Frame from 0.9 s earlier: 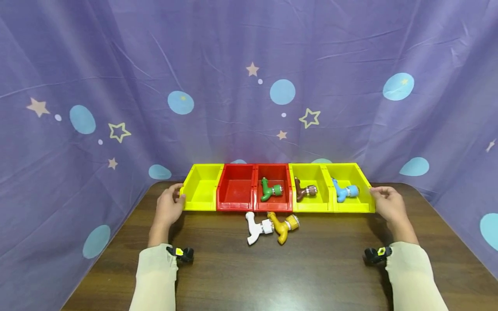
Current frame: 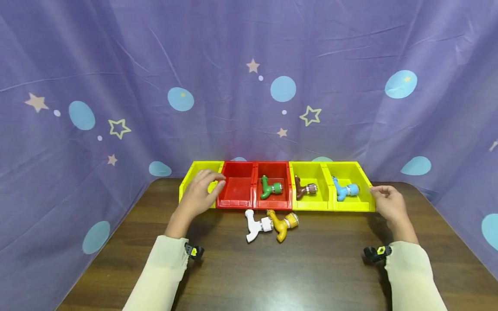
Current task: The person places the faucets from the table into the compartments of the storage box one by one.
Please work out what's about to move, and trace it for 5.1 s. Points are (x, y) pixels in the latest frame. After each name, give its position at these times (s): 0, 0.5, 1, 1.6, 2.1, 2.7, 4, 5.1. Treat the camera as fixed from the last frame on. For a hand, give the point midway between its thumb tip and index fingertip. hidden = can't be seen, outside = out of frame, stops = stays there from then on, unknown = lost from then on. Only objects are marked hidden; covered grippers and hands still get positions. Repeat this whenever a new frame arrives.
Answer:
white faucet: (257, 225) (257, 225) (257, 225) (258, 226) (259, 227) (260, 231) (241, 198) (239, 183)
left hand: (219, 182) (247, 210) (250, 232) (250, 241) (251, 244) (253, 248) (233, 212) (233, 193)

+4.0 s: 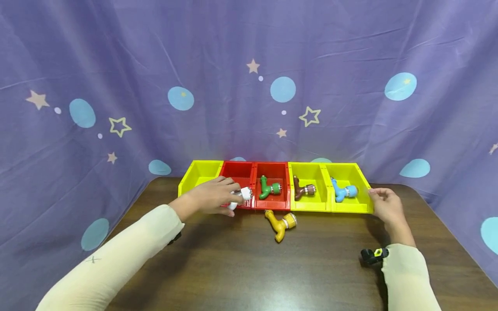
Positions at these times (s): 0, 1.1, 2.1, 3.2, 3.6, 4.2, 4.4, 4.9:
white faucet: (239, 198) (238, 182) stops
left hand: (231, 211) (232, 193) (230, 192) (234, 190) (240, 189) (259, 203) (266, 211) (279, 230)

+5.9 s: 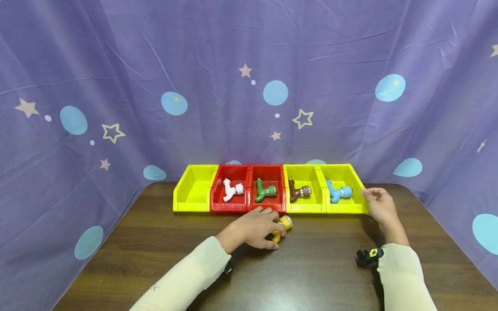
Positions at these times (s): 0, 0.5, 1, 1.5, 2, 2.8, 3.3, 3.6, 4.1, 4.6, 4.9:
yellow-orange faucet: (277, 229) (280, 232) (274, 221) (255, 202) (234, 188) (204, 180) (195, 183) (195, 185) (198, 187) stops
left hand: (275, 242) (275, 247) (268, 234) (248, 215) (228, 202) (200, 194) (190, 196) (189, 197) (190, 198) (196, 196) (196, 196)

